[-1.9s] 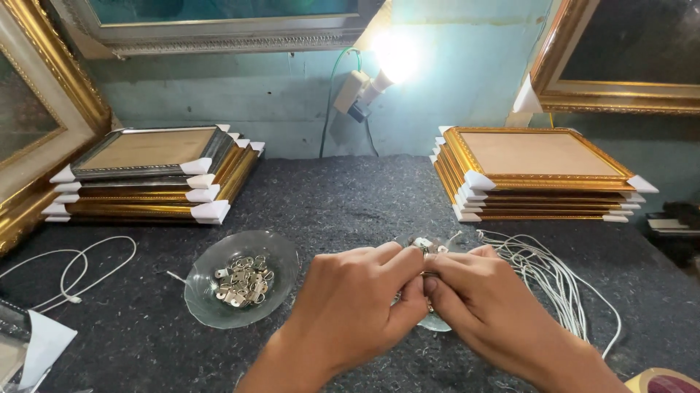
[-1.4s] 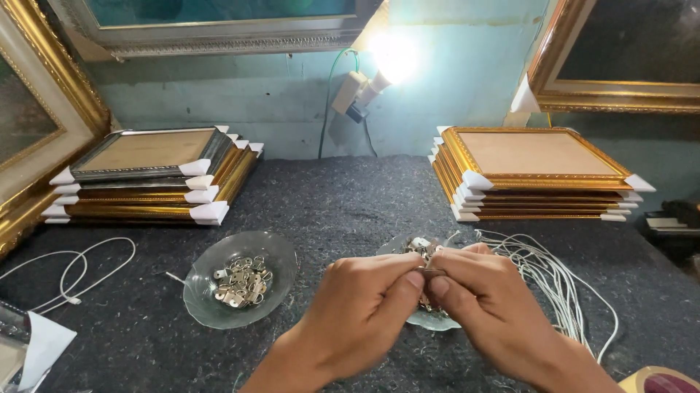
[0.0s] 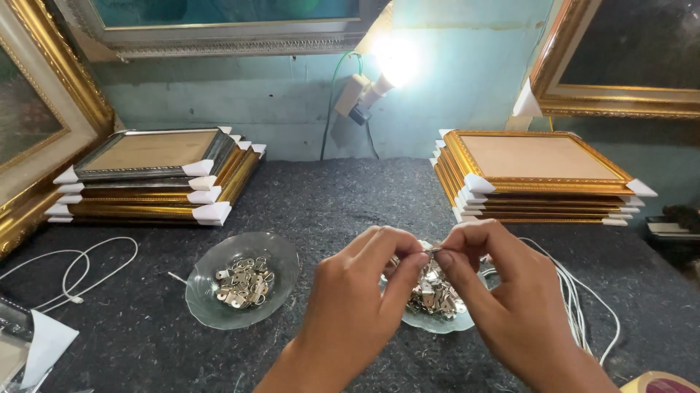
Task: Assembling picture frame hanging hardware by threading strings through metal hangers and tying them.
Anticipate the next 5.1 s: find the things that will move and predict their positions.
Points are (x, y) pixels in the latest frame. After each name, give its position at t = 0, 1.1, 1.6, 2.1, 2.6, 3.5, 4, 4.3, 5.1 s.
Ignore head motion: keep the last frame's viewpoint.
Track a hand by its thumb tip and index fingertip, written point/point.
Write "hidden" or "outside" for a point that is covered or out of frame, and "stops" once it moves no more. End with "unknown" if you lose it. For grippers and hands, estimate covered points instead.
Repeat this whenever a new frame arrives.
small metal hanger: (431, 251) (424, 258) (426, 259) (418, 252) (429, 266) (423, 271) (391, 251) (357, 233) hidden
left hand: (420, 258)/(417, 261) (417, 278)/(405, 290) (418, 275)/(407, 292) (403, 262)/(387, 288) (420, 281)/(390, 301) (415, 286)/(382, 299) (385, 259)/(394, 271) (353, 242)/(358, 261) (209, 205)/(206, 194)
right hand: (445, 259)/(450, 256) (432, 265)/(435, 262) (434, 266)/(435, 262) (436, 252)/(423, 250) (433, 276)/(454, 295) (418, 277)/(449, 292) (465, 231)/(457, 243) (468, 246)/(460, 251) (471, 237)/(451, 258)

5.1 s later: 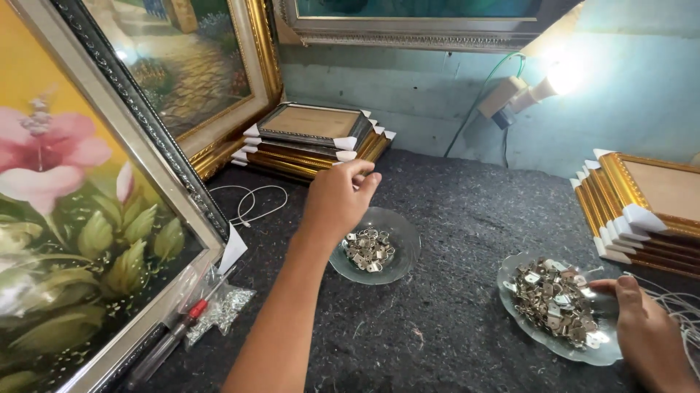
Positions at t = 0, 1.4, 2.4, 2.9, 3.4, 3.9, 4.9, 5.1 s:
left hand: (380, 177)/(374, 167) (551, 313)/(565, 288) (528, 294)/(535, 294) stops
right hand: (627, 273)/(587, 289) (577, 293)/(584, 300) (563, 313)/(558, 315) (545, 318)/(548, 314) (566, 292)/(569, 308) (570, 304)/(575, 312) (589, 326)/(597, 311) (574, 331)/(580, 313)

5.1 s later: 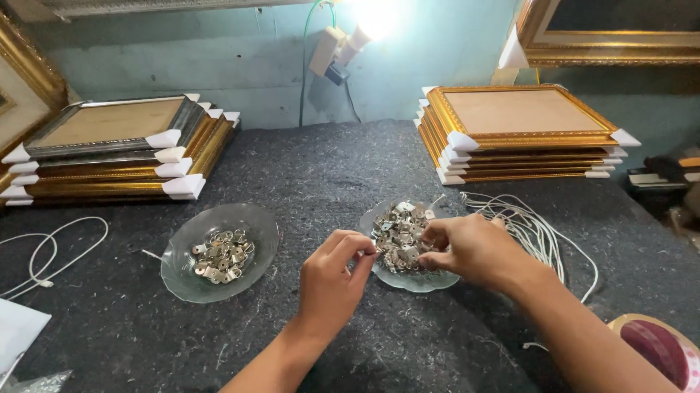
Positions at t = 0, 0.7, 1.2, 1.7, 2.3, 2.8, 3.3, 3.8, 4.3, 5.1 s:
small metal hanger: hidden hidden hidden (376, 256) (371, 246) (369, 244) (376, 244) (379, 247) (379, 242) (379, 223)
left hand: (372, 252)/(373, 251) (372, 249)/(378, 245) (372, 250)/(378, 245) (372, 252)/(376, 253) (369, 251)/(373, 255) (373, 251)/(358, 246) (383, 253)/(376, 238) (378, 250)/(376, 247) (379, 250)/(377, 250) (372, 227)/(375, 227)
right hand: (419, 266)/(424, 246) (442, 242)/(431, 240) (429, 237)/(439, 248) (406, 232)/(411, 227) (387, 254)/(382, 249) (385, 253)/(382, 251) (384, 258)/(382, 243) (381, 266)/(376, 243) (383, 248)/(384, 250) (390, 228)/(383, 224)

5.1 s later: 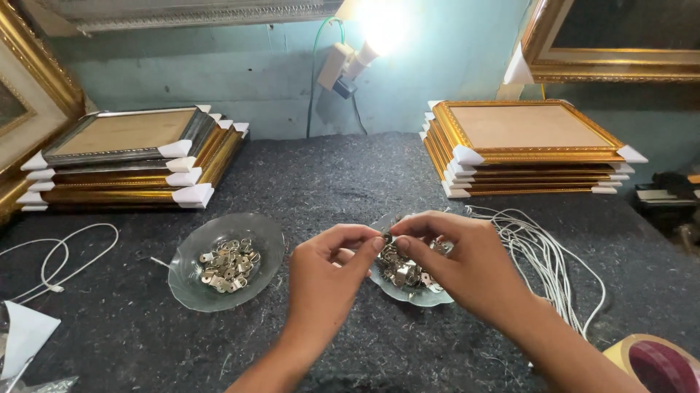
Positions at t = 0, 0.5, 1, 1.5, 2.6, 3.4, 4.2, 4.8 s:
small metal hanger: (387, 238) (394, 235) (396, 232) (391, 236) (398, 264) (389, 240) (397, 240) (403, 251)
left hand: (380, 241)/(383, 242) (385, 241)/(395, 233) (387, 245)/(391, 237) (380, 240)/(396, 228) (387, 273)/(371, 290) (383, 260)/(354, 288) (388, 249)/(383, 243) (398, 254)/(403, 242)
right hand: (398, 243)/(391, 239) (403, 247)/(402, 237) (409, 237)/(408, 227) (400, 245)/(408, 241) (403, 273)/(421, 283) (409, 252)/(398, 245) (406, 247)/(407, 244) (406, 257)/(406, 258)

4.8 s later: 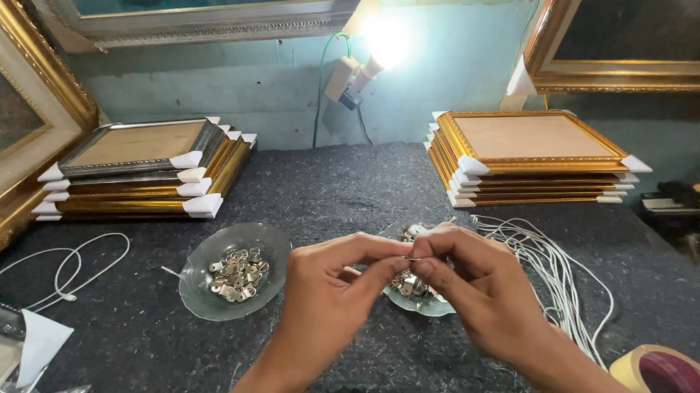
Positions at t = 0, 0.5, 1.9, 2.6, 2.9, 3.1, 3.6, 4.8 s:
small metal hanger: (412, 259) (410, 246) (399, 248) (387, 235) (252, 227) (205, 238) hidden hidden
left hand: (408, 262)/(413, 250) (399, 252)/(403, 247) (393, 253)/(392, 265) (376, 236)/(378, 244) (242, 221)/(249, 236) (196, 230)/(199, 238) (201, 214)/(211, 221) (401, 288)/(396, 249)
right hand: (415, 265)/(415, 266) (413, 255)/(416, 249) (407, 259)/(408, 252) (418, 241)/(408, 248) (440, 241)/(450, 238) (435, 238)/(448, 237) (448, 234)/(457, 230) (449, 267)/(446, 259)

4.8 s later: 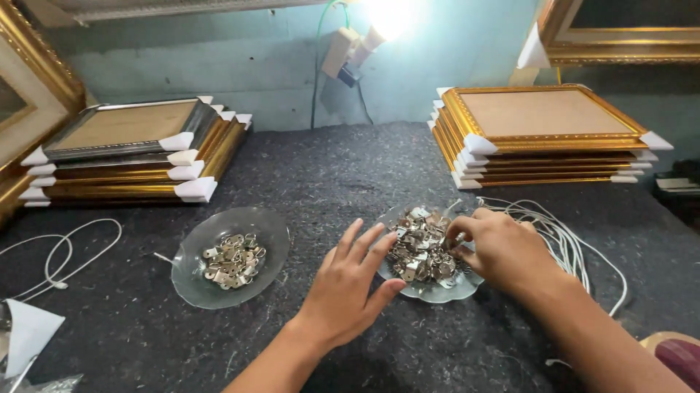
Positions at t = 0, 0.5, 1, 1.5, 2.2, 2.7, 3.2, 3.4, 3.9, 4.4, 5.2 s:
small metal hanger plate: hidden (449, 223) (419, 241) (402, 235) (394, 214) (400, 214) (408, 223) (405, 225) (404, 217) (412, 227) (416, 224)
small metal D-ring: hidden hidden hidden hidden (445, 209) (437, 213) (422, 225) (422, 225) hidden hidden hidden
left hand: (401, 279)/(396, 237) (394, 259)/(397, 250) (418, 255)/(418, 241) (401, 247)/(401, 231) (391, 223)/(393, 212) (394, 218)/(393, 212) (405, 228)/(400, 219) (412, 231)/(401, 226) (401, 219)/(406, 215) (415, 233)/(407, 203) (412, 229)/(423, 217)
right hand: (453, 255)/(449, 246) (450, 226)/(451, 231) (419, 244)/(426, 255) (452, 262)/(448, 259) (451, 213)/(437, 205) (445, 214)/(440, 207) (429, 230)/(422, 216) (431, 231)/(425, 216) (422, 241)/(426, 213) (420, 238)/(426, 229) (416, 252)/(421, 219)

